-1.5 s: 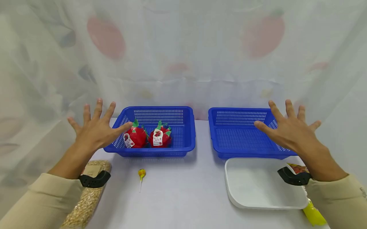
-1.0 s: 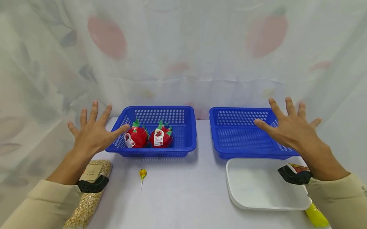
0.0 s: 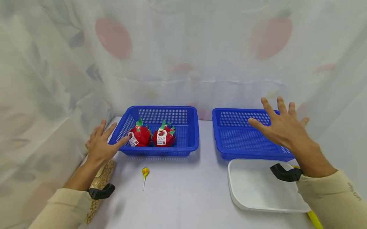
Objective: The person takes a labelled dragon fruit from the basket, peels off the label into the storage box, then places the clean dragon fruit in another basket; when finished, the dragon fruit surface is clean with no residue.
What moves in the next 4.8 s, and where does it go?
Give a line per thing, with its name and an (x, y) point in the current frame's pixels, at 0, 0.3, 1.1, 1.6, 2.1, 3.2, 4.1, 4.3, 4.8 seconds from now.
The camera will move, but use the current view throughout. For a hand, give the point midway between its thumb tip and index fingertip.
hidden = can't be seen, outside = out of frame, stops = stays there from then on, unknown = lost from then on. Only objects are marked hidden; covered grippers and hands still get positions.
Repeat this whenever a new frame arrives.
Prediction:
left hand: (115, 130) (117, 133) (118, 139) unknown
right hand: (255, 109) (252, 109) (238, 107) (213, 107) (184, 110) (158, 126) (158, 135) stops

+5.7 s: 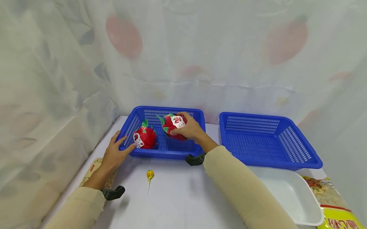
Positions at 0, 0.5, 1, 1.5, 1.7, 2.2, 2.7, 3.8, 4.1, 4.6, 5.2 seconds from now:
red dragon fruit with green tips: (175, 127) (178, 128) (184, 150) (189, 177) (189, 182) (187, 192) (188, 192) (190, 192) stops
white and red fruit label: (178, 122) (188, 126) (199, 149) (201, 175) (200, 182) (197, 191) stops
right hand: (169, 124) (177, 126) (188, 150) (191, 174) (190, 181) (189, 189) (190, 188) stops

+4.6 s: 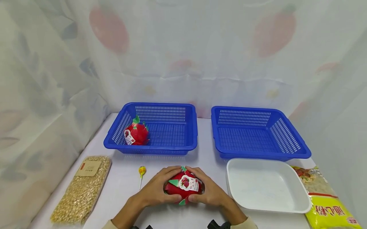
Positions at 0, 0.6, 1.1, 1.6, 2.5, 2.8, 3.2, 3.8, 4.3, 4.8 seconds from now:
white and red fruit label: (189, 183) (189, 184) (189, 183) (189, 184) (191, 185) (195, 184) (206, 173) (234, 170) (240, 178) (240, 181)
right hand: (182, 183) (182, 181) (182, 172) (179, 175) (182, 182) (190, 181) (203, 170) (233, 165) (237, 172) (237, 179)

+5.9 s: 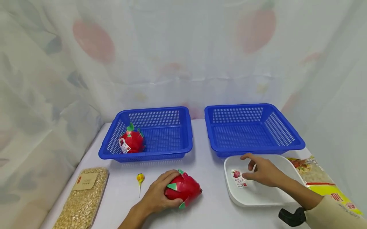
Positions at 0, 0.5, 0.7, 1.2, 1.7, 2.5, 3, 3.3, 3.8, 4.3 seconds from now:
red dragon fruit with green tips: (182, 189) (182, 189) (182, 189) (183, 189) (183, 189) (196, 163) (229, 132) (248, 127) (253, 136) (251, 139)
left hand: (178, 188) (178, 190) (177, 190) (177, 191) (177, 191) (190, 164) (224, 132) (244, 126) (252, 136) (252, 139)
right hand: (238, 169) (256, 144) (264, 137) (282, 129) (284, 139) stops

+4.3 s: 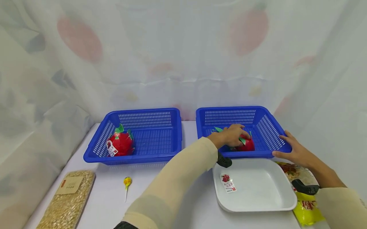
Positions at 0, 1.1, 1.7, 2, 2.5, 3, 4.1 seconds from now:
red dragon fruit with green tips: (243, 142) (253, 141) stops
left hand: (243, 142) (249, 132) (231, 117) (214, 115) (182, 114) (148, 123) (93, 143)

